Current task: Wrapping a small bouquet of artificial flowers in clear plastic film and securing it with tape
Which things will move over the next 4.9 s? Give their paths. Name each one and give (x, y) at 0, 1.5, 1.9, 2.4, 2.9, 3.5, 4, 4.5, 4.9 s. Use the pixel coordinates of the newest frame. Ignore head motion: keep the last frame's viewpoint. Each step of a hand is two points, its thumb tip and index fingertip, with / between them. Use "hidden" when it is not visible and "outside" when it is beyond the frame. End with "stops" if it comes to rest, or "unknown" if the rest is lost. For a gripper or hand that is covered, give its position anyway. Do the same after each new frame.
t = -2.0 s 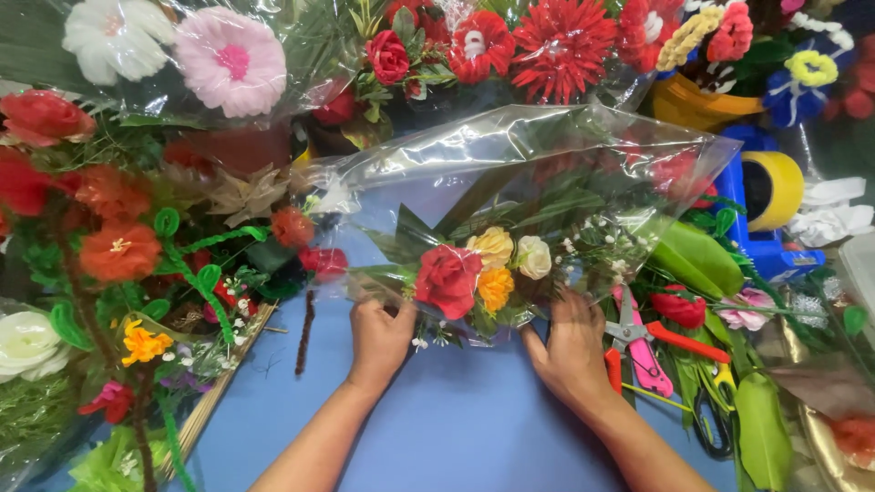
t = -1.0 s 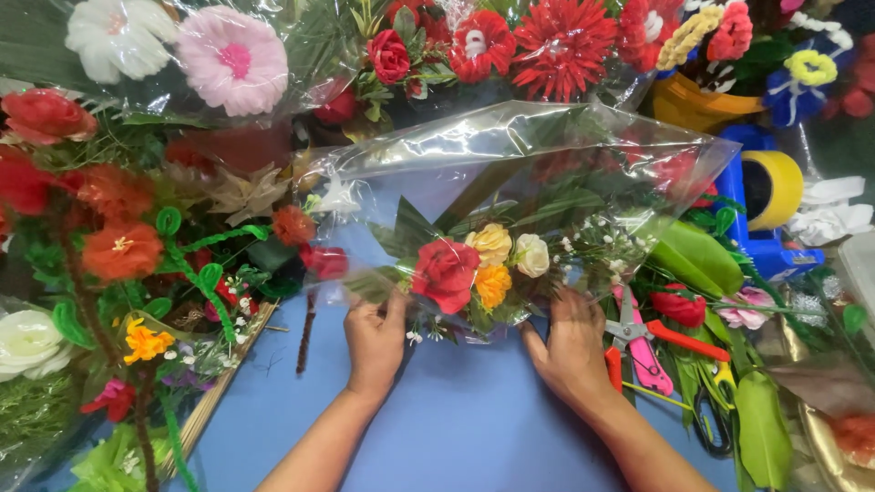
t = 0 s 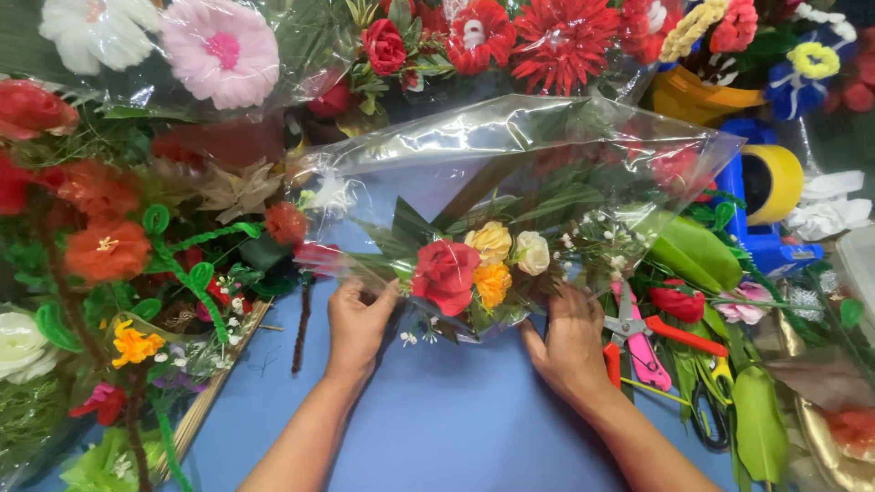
left hand: (396, 283)/(392, 281) (399, 284)/(388, 280) (402, 283)/(392, 281) (399, 284)/(383, 310) (401, 281)/(391, 297) (394, 290)/(391, 295) (390, 282)/(390, 286) (391, 283)/(390, 293) (393, 282)/(394, 286)

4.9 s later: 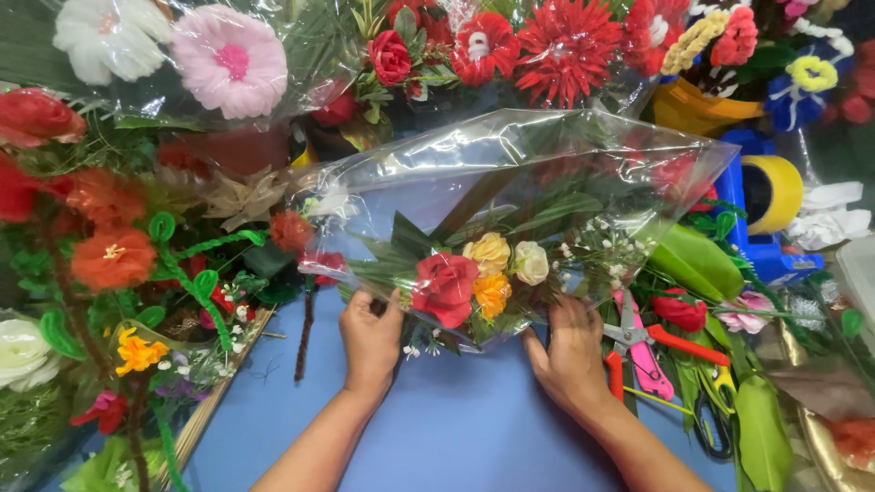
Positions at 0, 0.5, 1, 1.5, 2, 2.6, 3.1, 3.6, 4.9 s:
left hand: (397, 290)/(397, 293) (402, 289)/(398, 280) (406, 288)/(399, 290) (405, 293)/(397, 296) (409, 294)/(404, 309) (407, 285)/(396, 293) (414, 274)/(406, 271) (417, 268)/(416, 274) (412, 259)/(405, 247)

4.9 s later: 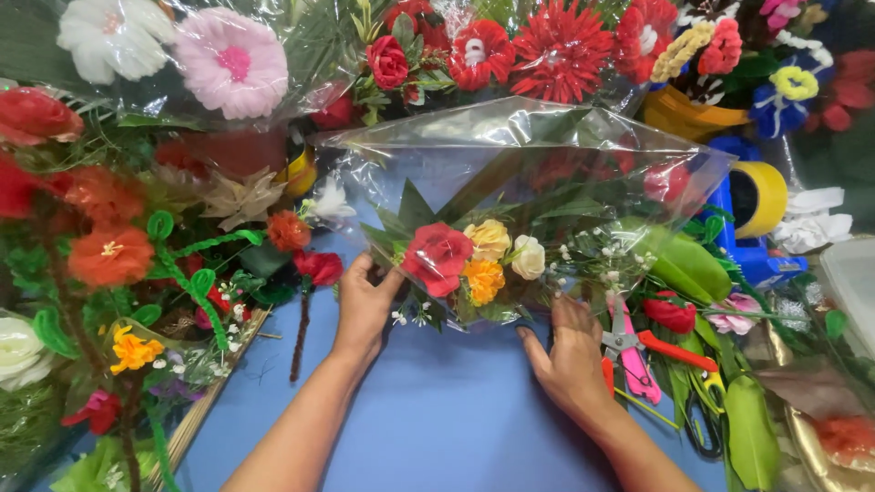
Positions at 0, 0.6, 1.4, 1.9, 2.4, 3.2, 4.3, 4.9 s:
left hand: (409, 262)/(401, 250) (407, 252)/(404, 241) (397, 256)/(392, 256) (391, 254)/(366, 282) (386, 250)/(367, 275) (396, 249)/(392, 250) (388, 257)/(387, 251) (398, 257)/(396, 255)

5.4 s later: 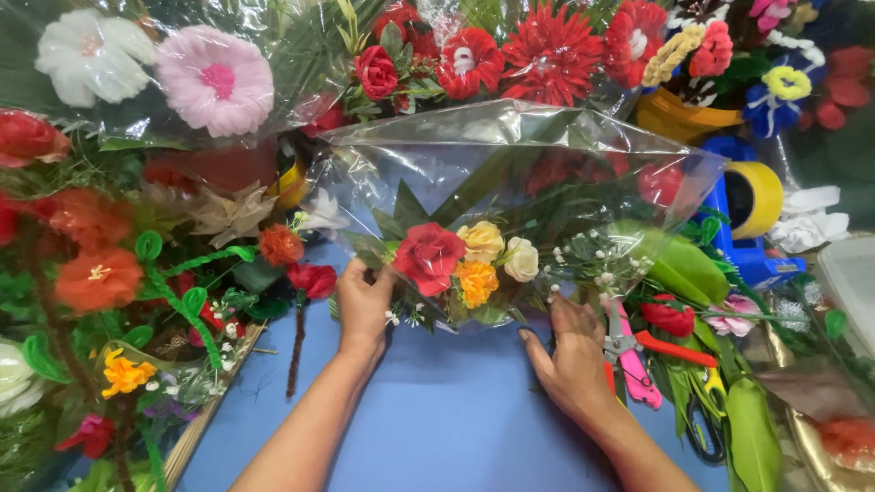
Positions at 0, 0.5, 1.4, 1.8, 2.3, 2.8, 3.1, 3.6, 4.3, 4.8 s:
small artificial flower bouquet: (476, 261) (477, 260) (479, 259) (485, 273) (483, 285) (468, 299) stops
clear plastic wrapping film: (513, 190) (513, 188) (515, 186) (512, 195) (507, 194) (509, 195) (509, 196) (514, 210) (529, 213) (543, 180)
left hand: (394, 266)/(387, 271) (397, 263)/(392, 268) (400, 264)/(385, 255) (403, 284)/(387, 284) (348, 292)/(352, 271) (315, 240)/(312, 236) (317, 248)/(318, 249) (306, 260)/(320, 260) (330, 267)/(308, 254) (345, 264)/(305, 217)
right hand: (525, 334)/(549, 298) (528, 332)/(551, 295) (528, 329)/(554, 292) (534, 326)/(556, 302) (548, 322)/(565, 286) (584, 363)/(581, 349) (578, 332)/(558, 294) (337, 206)/(340, 140) (341, 175)/(348, 183) (337, 186)/(341, 189)

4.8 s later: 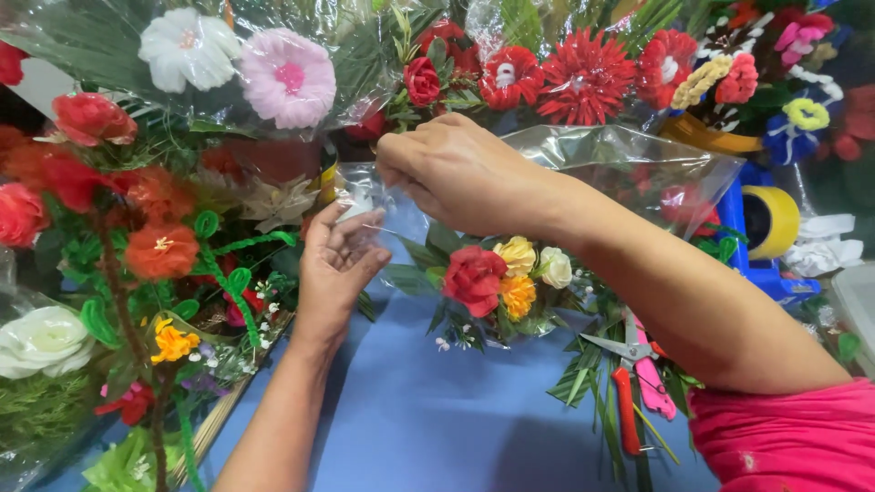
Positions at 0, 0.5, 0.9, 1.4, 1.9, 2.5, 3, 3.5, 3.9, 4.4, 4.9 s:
clear plastic wrapping film: (581, 184) (582, 182) (570, 189) (565, 193) stops
left hand: (386, 253)/(350, 208) (363, 224)/(359, 223) (381, 227)/(364, 212) (385, 220)/(375, 218) (395, 230)/(364, 202) (395, 221)/(359, 189) (390, 211)/(374, 194) (387, 205)/(377, 202) (380, 196)/(370, 203) (379, 194)/(382, 206) (402, 239)/(382, 207)
right hand: (394, 177)/(398, 179) (413, 196)/(418, 184) (419, 189)/(417, 180) (414, 205)/(417, 198) (420, 186)/(424, 187) (421, 182)/(425, 187) (423, 183)/(427, 189) (427, 185)/(418, 182) (419, 195)/(421, 197) (409, 201)/(405, 201) (407, 187)/(409, 192)

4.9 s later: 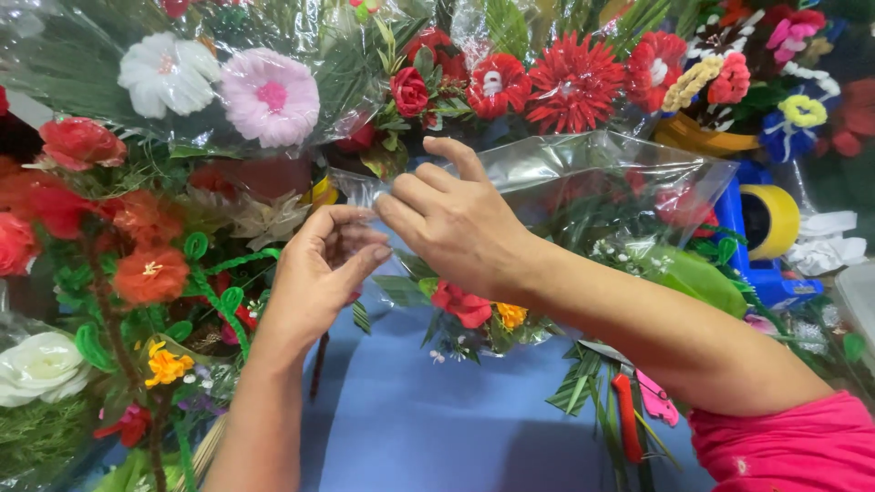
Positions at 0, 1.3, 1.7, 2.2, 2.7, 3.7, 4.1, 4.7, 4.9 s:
clear plastic wrapping film: (551, 205) (558, 195) stops
left hand: (391, 254)/(371, 222) (360, 257)/(367, 256) (362, 256)/(363, 265) (369, 283)/(371, 262) (353, 258)/(357, 248) (352, 254)/(359, 247) (332, 254)/(339, 238) (355, 258)/(341, 242) (353, 259)/(336, 244)
right hand: (392, 203)/(395, 209) (396, 209)/(389, 212) (369, 229)/(304, 204) (328, 259)/(363, 230) (375, 228)/(377, 237) (331, 249)/(376, 239) (347, 245)/(369, 228) (368, 229)/(366, 228) (354, 234)/(315, 242)

